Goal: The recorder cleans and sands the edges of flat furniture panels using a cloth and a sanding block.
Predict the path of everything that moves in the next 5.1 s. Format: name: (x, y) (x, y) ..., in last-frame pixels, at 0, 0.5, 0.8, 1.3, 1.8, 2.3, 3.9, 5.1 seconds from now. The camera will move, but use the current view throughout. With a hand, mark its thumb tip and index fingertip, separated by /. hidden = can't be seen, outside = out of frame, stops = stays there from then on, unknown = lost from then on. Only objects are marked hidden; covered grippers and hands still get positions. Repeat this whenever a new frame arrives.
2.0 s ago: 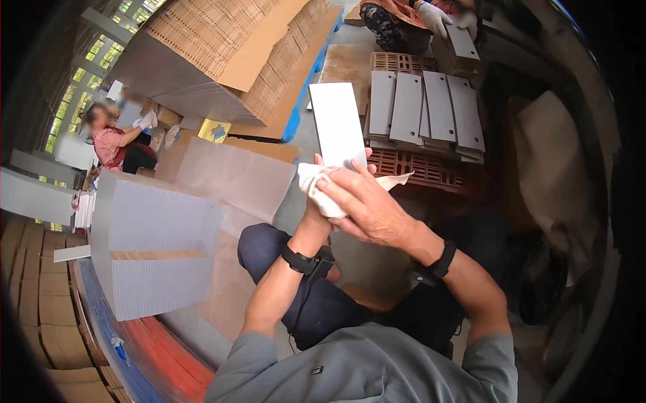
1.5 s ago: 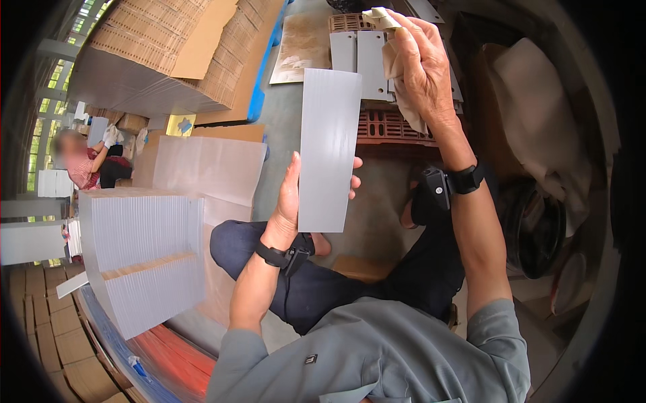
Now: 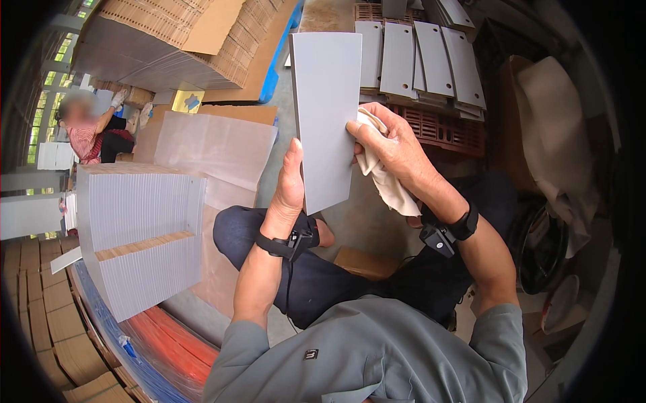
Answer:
cream cloth: (384, 166) (385, 158) (402, 67) (382, 194) (384, 157) (367, 177) (411, 159) (421, 132)
grey panel with two holes: (327, 123) (318, 127) (337, 132) (305, 114) (301, 113) (315, 116) (242, 166) (242, 166)
left hand: (290, 136)/(337, 131) (282, 132)/(341, 124) (297, 133)/(354, 126) (266, 113)/(320, 90) (262, 114)/(315, 91) (283, 118)/(333, 103) (347, 92)/(334, 92) (333, 76)/(333, 82)
right hand: (352, 130)/(350, 125) (357, 116)/(357, 114) (393, 58)/(398, 36) (356, 234)/(346, 230) (371, 148)/(367, 135) (340, 211)/(326, 199) (377, 178)/(378, 164) (410, 134)/(414, 121)

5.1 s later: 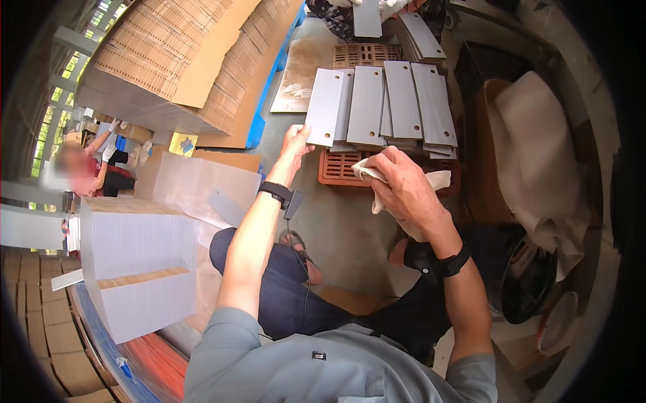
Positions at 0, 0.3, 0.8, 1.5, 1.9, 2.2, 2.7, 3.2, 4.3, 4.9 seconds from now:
cream cloth: (382, 183) (329, 173) (373, 151) (309, 154) (340, 244) (348, 233) (297, 211) (387, 132) (401, 142) (330, 221)
grey panel with two holes: (325, 107) (355, 152) (354, 244) (278, 285) (223, 242) (201, 228) (237, 220) (299, 243) (320, 265) (276, 246)
left hand: (310, 125)/(311, 130) (317, 189)/(316, 178) (310, 252)/(315, 233) (278, 195)/(331, 194) (231, 171)/(282, 154) (217, 167)/(269, 143) (251, 170)/(304, 154) (296, 186)/(324, 176) (306, 221)/(353, 223) (277, 187)/(320, 184)
right hand: (371, 186)/(374, 174) (329, 188)/(320, 169) (358, 131)/(362, 133) (305, 166)/(302, 149) (315, 280)/(302, 273) (332, 237)/(329, 225) (311, 219)/(292, 210) (395, 98)/(388, 99) (399, 103)/(396, 97) (305, 247)/(286, 242)

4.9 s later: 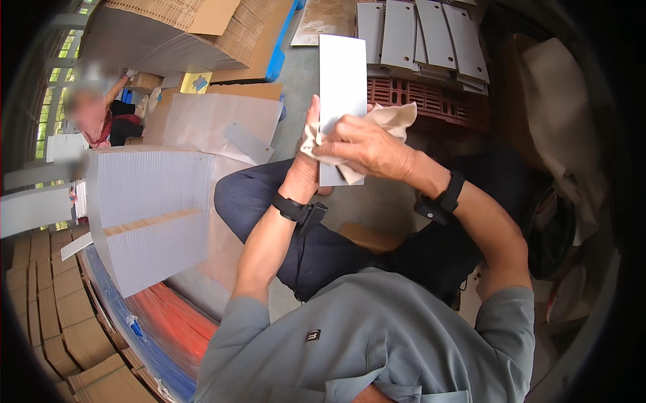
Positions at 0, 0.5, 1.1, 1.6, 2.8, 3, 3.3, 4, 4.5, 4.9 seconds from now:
cream cloth: (368, 131) (389, 183) (380, 187) (379, 183) (418, 152) (417, 149) (416, 148) (411, 77) (398, 93) (423, 42)
grey panel with two holes: (342, 106) (288, 104) (257, 147) (249, 144) stops
grey panel with two holes: (368, 32) (368, 32) (368, 32) (368, 32) (368, 32) (365, 32) (361, 32) (403, 105) (396, 130) (377, 130)
left hand: (310, 97)/(354, 99) (288, 92)/(294, 95) (270, 136)/(247, 154) (257, 136)/(239, 152) (356, 54)/(353, 61) (350, 53)/(345, 58) (340, 50)/(339, 55) (341, 138)/(343, 126) (352, 125)/(388, 141) (334, 112)/(385, 132)
right hand: (340, 161)/(321, 152) (371, 191)/(355, 188) (373, 193)/(355, 187) (375, 191)/(360, 187) (392, 162)/(384, 157) (392, 161)/(384, 156) (397, 144)/(387, 135) (393, 52)/(402, 39) (383, 54)/(386, 58) (437, 8)/(427, 8)

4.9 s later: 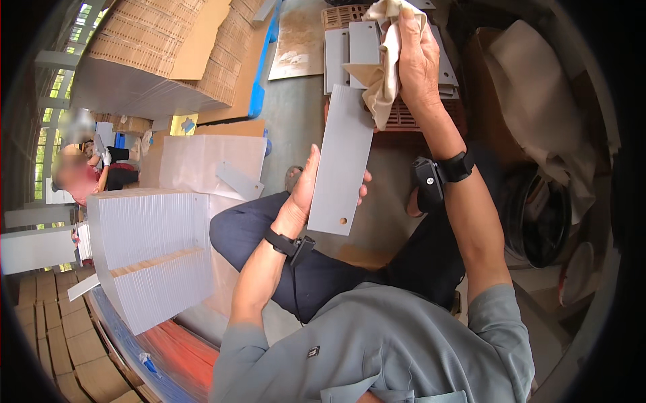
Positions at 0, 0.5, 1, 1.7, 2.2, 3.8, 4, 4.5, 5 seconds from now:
cream cloth: (384, 62) (303, 169) (353, 199) (344, 95) (294, 95) (360, 93) (386, 64) (389, 214) (323, 135)
grey panel with two holes: (341, 161) (313, 139) (257, 127) (282, 124) (296, 124) (342, 148) (337, 146) (271, 130) (284, 125)
left hand: (311, 144)/(362, 156) (287, 141)/(325, 132) (228, 131)/(278, 105) (253, 127)/(307, 108) (258, 121)/(304, 102) (304, 142)/(362, 150) (303, 147)/(360, 151) (242, 135)/(293, 112) (255, 124)/(298, 103)
right hand: (391, 25)/(384, 27) (318, 196)/(295, 166) (351, 185)/(340, 180) (352, 69)/(338, 49) (305, 118)/(290, 110) (346, 70)/(347, 60) (386, 32)/(385, 23) (363, 230)/(352, 227) (323, 143)/(316, 128)

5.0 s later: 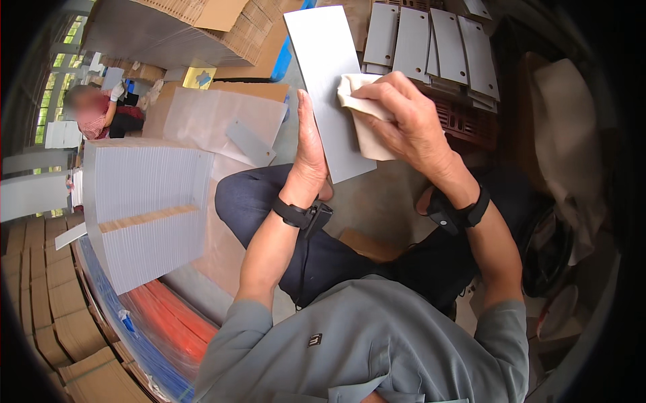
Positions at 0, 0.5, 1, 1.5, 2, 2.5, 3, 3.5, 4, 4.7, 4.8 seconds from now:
cream cloth: (366, 116) (389, 203) (376, 195) (384, 190) (386, 191) (386, 191) (383, 193) (394, 86) (391, 221) (410, 111) (406, 132)
grey panel with two holes: (332, 96) (288, 85) (287, 81) (291, 81) (297, 82) (300, 83) (311, 85) (321, 91) (301, 96) (269, 113) (251, 135)
left hand: (290, 88)/(339, 75) (242, 91)/(300, 58) (246, 96)/(305, 60) (247, 101)/(309, 64) (257, 96)/(318, 66) (262, 95)/(320, 66) (276, 98)/(331, 74) (279, 90)/(341, 75) (264, 98)/(316, 77) (266, 108)/(273, 116) (251, 123)/(242, 140)
right hand: (364, 125)/(362, 107) (363, 192)/(364, 178) (350, 155)/(352, 168) (362, 155)/(357, 159) (353, 149)/(350, 154) (353, 150)/(352, 158) (343, 152)/(349, 154) (388, 70)/(397, 45) (366, 229)/(358, 217) (398, 90)/(403, 80) (390, 118)/(391, 106)

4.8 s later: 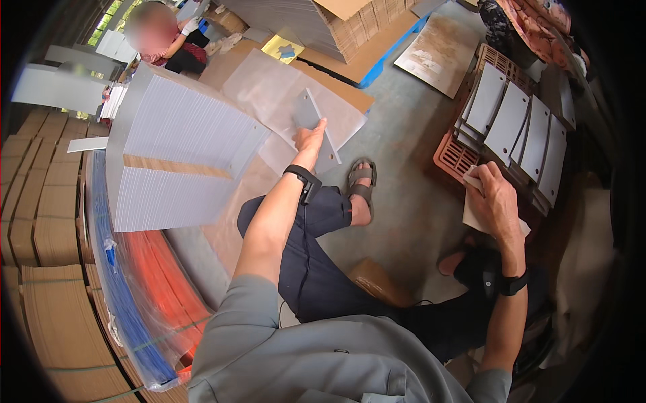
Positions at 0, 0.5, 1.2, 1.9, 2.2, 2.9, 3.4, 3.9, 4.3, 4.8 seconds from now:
cream cloth: (477, 207) (467, 225) (487, 235) (505, 192) (449, 170) (328, 114) (318, 107) (307, 126) (342, 103) (334, 118)
grey panel with two holes: (318, 129) (307, 140) (315, 133) stops
grey panel with two holes: (486, 98) (486, 98) (486, 98) (440, 127) (350, 156) (330, 165) (329, 155) (330, 156) (329, 151) (326, 152)
left hand: (323, 118)/(304, 128) (322, 127)/(295, 130) (477, 116)/(465, 108) (420, 148)/(424, 146) (365, 180)/(369, 165) (334, 162)/(341, 156) stops
right hand: (469, 187)/(476, 176) (456, 213)/(464, 202) (480, 220)/(486, 208) (502, 159)/(508, 157) (444, 125)/(444, 131) (321, 115)/(314, 106) (323, 112)/(317, 106) (315, 129)/(307, 124) (335, 99)/(335, 93) (321, 113)/(326, 105)

